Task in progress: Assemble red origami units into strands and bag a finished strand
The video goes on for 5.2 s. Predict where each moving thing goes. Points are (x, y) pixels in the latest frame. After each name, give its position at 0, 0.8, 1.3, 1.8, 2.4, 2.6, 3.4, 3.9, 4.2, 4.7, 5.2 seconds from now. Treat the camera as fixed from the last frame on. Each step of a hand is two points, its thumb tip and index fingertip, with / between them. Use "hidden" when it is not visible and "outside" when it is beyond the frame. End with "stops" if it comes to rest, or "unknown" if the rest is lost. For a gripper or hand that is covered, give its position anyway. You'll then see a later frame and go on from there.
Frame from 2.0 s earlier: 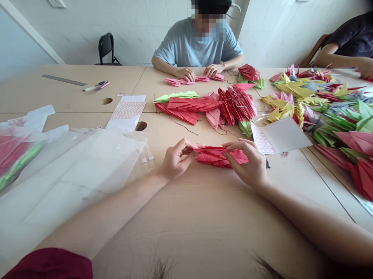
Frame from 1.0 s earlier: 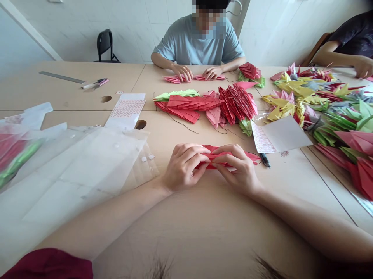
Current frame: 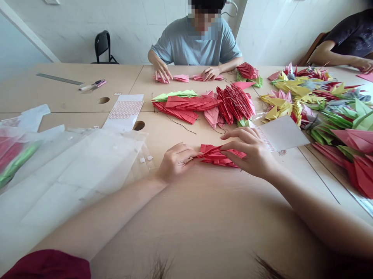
strand of red folded origami units: (218, 156) (208, 156) (214, 159) (212, 159) (214, 160) (213, 160) (216, 160) (218, 160) (219, 159) (216, 160) (214, 161)
left hand: (200, 158)/(203, 155) (204, 168)/(210, 168) (203, 169)/(210, 167) (203, 167)/(208, 163) (202, 166)/(206, 163) (201, 164)/(205, 161) (202, 166)/(207, 166) (202, 161)/(205, 157) (200, 160)/(203, 156) (202, 164)/(206, 162) (201, 165)/(196, 174)
right hand: (225, 150)/(223, 151) (213, 168)/(206, 167) (221, 162)/(217, 163) (214, 164)/(211, 164) (222, 159)/(221, 164) (220, 160)/(216, 160) (223, 159)/(223, 161) (227, 157)/(225, 159) (231, 154)/(227, 156) (218, 163)/(210, 161) (209, 164)/(205, 163)

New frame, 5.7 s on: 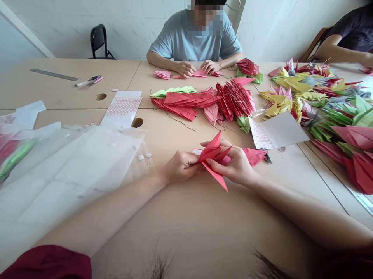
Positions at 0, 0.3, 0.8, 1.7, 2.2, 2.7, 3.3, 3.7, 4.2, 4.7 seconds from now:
strand of red folded origami units: (216, 157) (216, 156) (216, 157) (217, 164) (219, 157) (212, 159) (210, 159) (215, 159) (231, 159) (224, 161)
left hand: (206, 165)/(200, 174) (206, 162)/(206, 169) (206, 164)/(203, 164) (211, 172)/(208, 172) (206, 164)/(202, 166) (200, 152)/(198, 157) (198, 148)/(194, 157) (188, 140)/(186, 133) (192, 177)/(190, 153) (192, 181)/(184, 159)
right hand: (208, 161)/(205, 161) (214, 156)/(212, 157) (223, 147)/(222, 150) (218, 159)/(215, 158) (233, 143)/(231, 127) (213, 152)/(211, 152) (212, 152)/(211, 156) (209, 159)/(208, 148) (207, 173)/(193, 160) (196, 189)/(189, 164)

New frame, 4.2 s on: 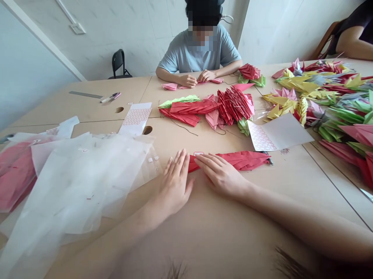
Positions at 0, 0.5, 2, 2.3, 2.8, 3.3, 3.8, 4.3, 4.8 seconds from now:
strand of red folded origami units: (228, 160) (223, 162) (222, 163) (221, 163) (215, 162) (210, 162) (209, 165) (220, 158) (225, 153)
left hand: (193, 176)/(191, 155) (194, 181)/(187, 161) (191, 183)/(188, 171) (189, 187)/(186, 174) (190, 178)/(187, 160) (179, 169)/(183, 153) (205, 170)/(206, 168) (204, 163)/(201, 170) (199, 160)/(200, 159)
right hand: (207, 173)/(193, 161) (197, 187)/(191, 165) (196, 191)/(190, 167) (194, 191)/(187, 172) (220, 172)/(210, 149) (213, 171)/(206, 148) (210, 175)/(201, 155) (237, 154)/(237, 157) (246, 151)/(248, 151)

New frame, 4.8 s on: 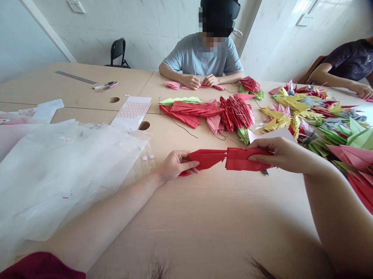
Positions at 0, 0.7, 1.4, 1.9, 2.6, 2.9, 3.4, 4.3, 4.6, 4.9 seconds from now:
strand of red folded origami units: (228, 159) (218, 167) (211, 164) (207, 163) (204, 161) (206, 162) (204, 162) (209, 164) stops
left hand: (201, 163)/(201, 162) (200, 164)/(200, 162) (199, 166)/(205, 163) (201, 167)/(207, 164) (201, 170)/(206, 172) (199, 169)/(206, 170) (201, 170)/(206, 168) (200, 167)/(205, 167) (201, 169)/(206, 166) (203, 172)/(205, 169)
right hand: (251, 159)/(250, 158) (229, 161)/(226, 158) (223, 165)/(218, 164) (216, 165)/(212, 165) (211, 171)/(206, 174) (215, 166)/(212, 168) (212, 167)/(208, 163) (220, 162)/(217, 163) (218, 166)/(215, 167) (214, 169)/(212, 170)

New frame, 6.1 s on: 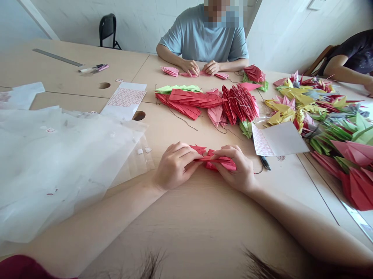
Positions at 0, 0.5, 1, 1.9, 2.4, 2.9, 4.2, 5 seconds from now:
left hand: (201, 162)/(204, 159) (203, 166)/(208, 163) (201, 162)/(202, 164) (200, 159)/(199, 155) (200, 160)/(201, 159) (200, 160)/(202, 160) (206, 168)/(208, 144) (197, 159)/(208, 150)
right hand: (217, 161)/(214, 156) (214, 165)/(210, 165) (225, 159)/(224, 160) (223, 157)/(221, 155) (220, 159)/(216, 158) (214, 159)/(210, 159) (225, 147)/(225, 145) (218, 160)/(218, 134)

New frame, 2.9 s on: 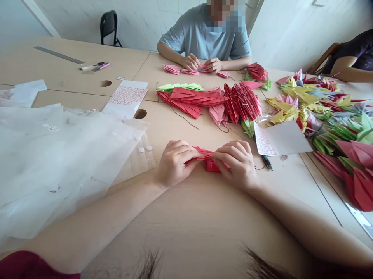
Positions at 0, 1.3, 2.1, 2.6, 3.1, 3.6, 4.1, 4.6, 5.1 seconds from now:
strand of red folded origami units: (209, 158) (215, 157) (215, 157) (212, 154) (211, 152) (223, 144) (222, 143) (216, 150) (215, 150)
left hand: (201, 158)/(204, 159) (208, 167)/(210, 143) (199, 157)/(210, 149) (193, 152)/(204, 145) (189, 145)/(195, 138) (189, 144)/(194, 139) (189, 145)/(192, 138) (194, 150)/(198, 145) (197, 151)/(199, 148)
right hand: (215, 158)/(211, 157) (227, 146)/(227, 144) (220, 159)/(220, 133) (219, 163)/(222, 130) (210, 170)/(222, 132) (223, 156)/(243, 125) (223, 152)/(232, 131) (228, 151)/(228, 143) (227, 153)/(225, 150)

